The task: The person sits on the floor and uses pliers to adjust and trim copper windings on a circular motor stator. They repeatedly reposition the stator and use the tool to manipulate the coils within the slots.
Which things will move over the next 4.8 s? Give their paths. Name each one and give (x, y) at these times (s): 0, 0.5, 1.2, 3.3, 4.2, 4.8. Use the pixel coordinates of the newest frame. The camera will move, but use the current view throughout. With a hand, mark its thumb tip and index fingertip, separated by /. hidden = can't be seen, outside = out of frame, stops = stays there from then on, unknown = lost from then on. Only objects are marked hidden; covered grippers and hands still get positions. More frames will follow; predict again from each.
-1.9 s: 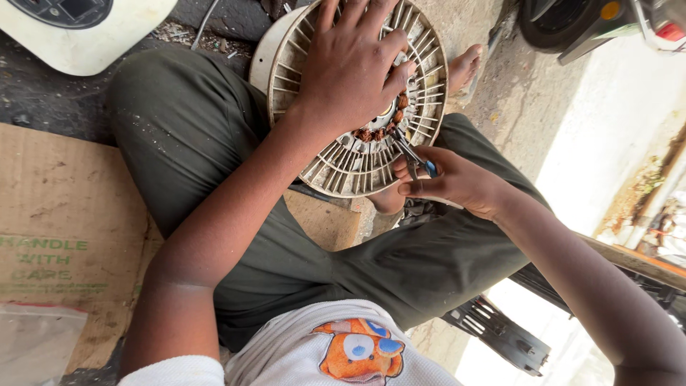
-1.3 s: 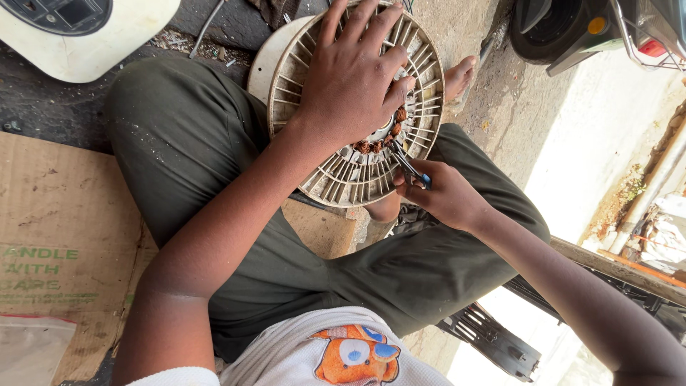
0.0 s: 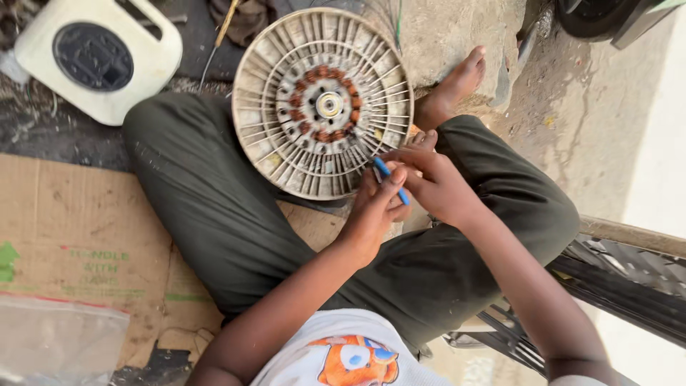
round fan housing with copper-wound stator: (323, 104) (323, 104) (323, 104) (335, 107) (327, 104) (338, 114)
pliers with blue handle: (384, 174) (379, 167) (381, 162) (383, 143) (373, 143) (358, 157)
left hand: (396, 167)/(398, 171) (392, 153)/(402, 151) (382, 151)/(402, 148) (306, 52)/(300, 21) (313, 52)/(309, 45) (330, 85)/(320, 78)
right hand: (393, 172)/(384, 160) (409, 160)/(400, 147) (398, 182)/(403, 148) (380, 149)/(399, 150) (374, 147)/(386, 153) (364, 164)/(370, 163)

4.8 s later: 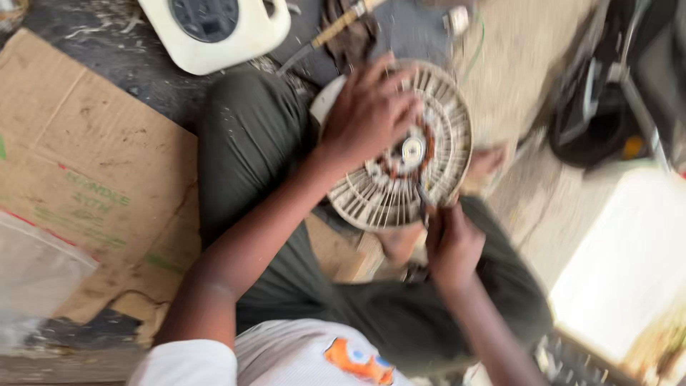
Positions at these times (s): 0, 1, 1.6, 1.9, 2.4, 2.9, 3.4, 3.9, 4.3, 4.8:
pliers with blue handle: (422, 197) (449, 225) (449, 225) (449, 224) (429, 217) (437, 210) (439, 208) (439, 211) (443, 204) (440, 200)
left hand: (416, 123)/(406, 113) (414, 107)/(395, 98) (412, 96)/(401, 87) (415, 103)/(410, 100) (421, 105)/(413, 102) (419, 103)/(410, 100) (418, 104)/(409, 101) (416, 103)/(405, 96) (413, 104)/(401, 98) (409, 102)/(401, 97)
right hand: (426, 206)/(431, 207) (461, 227)/(494, 207) (510, 275)/(566, 263) (438, 224)/(456, 216) (428, 236)/(424, 214) (428, 222)/(428, 214) (435, 225)/(431, 220) (432, 217)/(437, 217) (432, 205)/(454, 219) (440, 206)/(455, 200)

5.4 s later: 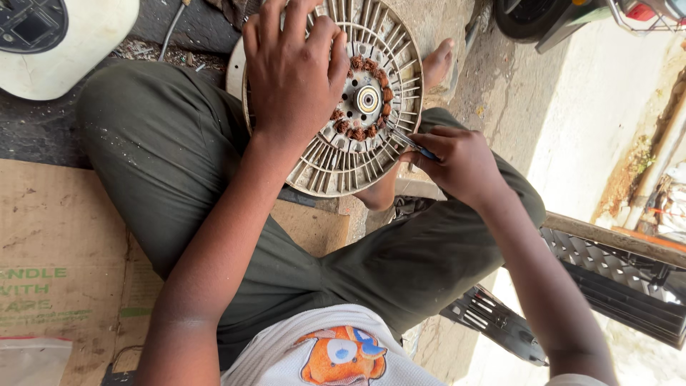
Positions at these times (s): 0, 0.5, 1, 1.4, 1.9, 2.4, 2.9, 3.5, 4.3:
round fan housing with copper-wound stator: (341, 95) (344, 96) (344, 96) (347, 94) (358, 93) (355, 96) (358, 91) (386, 85) (386, 80)
pliers with blue handle: (416, 147) (402, 150) (404, 151) (406, 145) (400, 159) (385, 165) (395, 166) (428, 164) (408, 163)
left hand: (331, 34)/(320, 35) (333, 39)/(322, 37) (331, 41)/(325, 40) (332, 43)/(329, 42) (336, 33)/(336, 32) (327, 20)/(329, 20) (339, 15)/(334, 15) (391, 107)/(367, 60) (386, 131)/(364, 66)
right hand: (405, 156)/(408, 136) (399, 155)/(387, 162) (387, 170)/(401, 167) (400, 164)/(404, 159) (397, 179)/(403, 177) (388, 179)/(402, 175) (396, 163)/(405, 172) (415, 179)/(415, 168) (415, 178)/(401, 158)

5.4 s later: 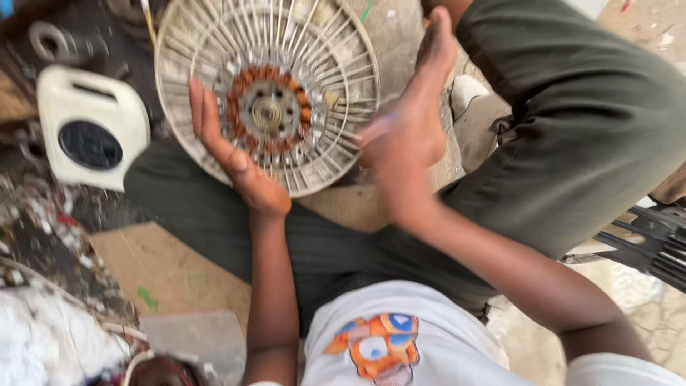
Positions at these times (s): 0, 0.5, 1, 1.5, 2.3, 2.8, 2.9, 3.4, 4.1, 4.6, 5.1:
round fan housing with copper-wound stator: (267, 91) (264, 98) (269, 105) (272, 97) (283, 57) (267, 83) (272, 90) (259, 123) (258, 130) (263, 135) (254, 128)
pliers with blue handle: (370, 134) (361, 136) (329, 166) (361, 136) (349, 142) (340, 147) (340, 144) (320, 148) (315, 160) (326, 151) (349, 143)
left hand: (230, 165)/(203, 105) (234, 162)/(209, 107) (240, 161)/(213, 102) (273, 145)/(227, 102) (284, 124)/(238, 79) (285, 132)/(239, 98) (272, 126)/(235, 90) (258, 116)/(239, 74) (265, 107)/(234, 76) (266, 106)/(224, 72) (256, 102)/(224, 70)
right hand: (365, 134)/(362, 137) (356, 155)/(351, 150) (342, 178)/(348, 170) (370, 159)/(383, 150) (361, 162)/(364, 145) (348, 163)/(355, 152) (350, 160)/(355, 146) (335, 158)/(359, 157) (305, 162)/(324, 160) (321, 136)/(346, 135) (347, 150)/(359, 142)

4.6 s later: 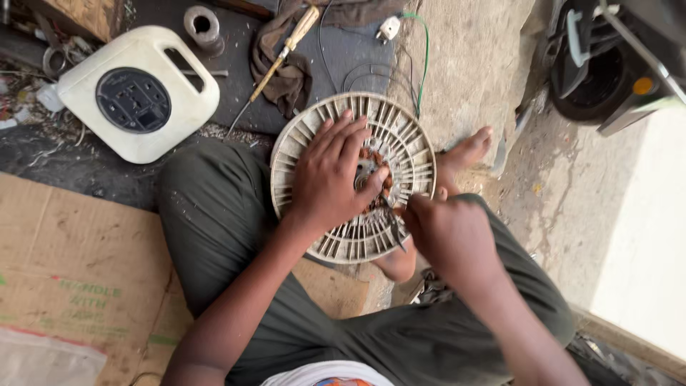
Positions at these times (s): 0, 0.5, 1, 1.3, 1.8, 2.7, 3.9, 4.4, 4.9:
round fan housing with copper-wound stator: (354, 178) (353, 168) (350, 170) (347, 168) (348, 169) (382, 172) (397, 186) (391, 181) (390, 182)
pliers with blue handle: (394, 219) (395, 221) (396, 216) (396, 214) (393, 223) (404, 237) (417, 233) (439, 250) (475, 214)
left hand: (383, 163)/(363, 119) (381, 156)/(366, 118) (372, 153)/(363, 122) (372, 152)/(363, 121) (369, 154)/(365, 124) (394, 198)/(387, 150) (377, 180)/(366, 138) (379, 173)/(366, 128) (383, 170)/(373, 131)
right hand: (400, 206)/(420, 217) (392, 225)/(403, 224) (387, 229)/(385, 226) (381, 233)/(391, 232) (382, 236)/(396, 236) (410, 254)/(415, 246) (428, 241)/(424, 248) (457, 272)/(444, 264) (506, 249)/(499, 229)

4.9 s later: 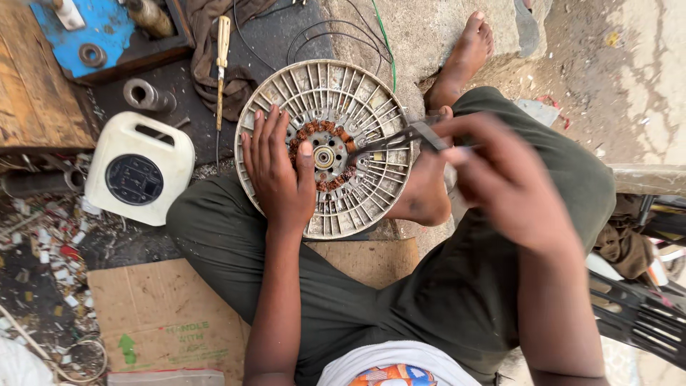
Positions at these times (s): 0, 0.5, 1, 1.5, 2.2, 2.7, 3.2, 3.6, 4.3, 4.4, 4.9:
round fan housing with copper-wound stator: (324, 150) (315, 148) (316, 148) (313, 147) (313, 146) (318, 153) (311, 129) (315, 136) (320, 128) (313, 128) (315, 139)
pliers with blue handle: (402, 139) (421, 201) (369, 190) (363, 184) (400, 153) (595, 168) (411, 178) (384, 193) (343, 167) (348, 175) (341, 191)
left hand: (304, 144)/(284, 114) (298, 143)/(281, 111) (298, 140)/(283, 110) (301, 140)/(283, 110) (303, 141)/(283, 110) (311, 121)/(303, 89) (298, 93)/(280, 57) (289, 93)/(277, 60) (290, 85)/(270, 66) (286, 80)/(265, 65) (282, 81)/(266, 70)
right hand: (451, 159)/(441, 140) (425, 206)/(428, 193) (383, 189)/(388, 181) (375, 186)/(384, 178) (416, 164)/(420, 148) (662, 177)/(624, 167) (407, 190)/(400, 172) (387, 200)/(392, 193) (355, 189)/(348, 163) (352, 199)/(348, 183) (338, 195)/(358, 190)

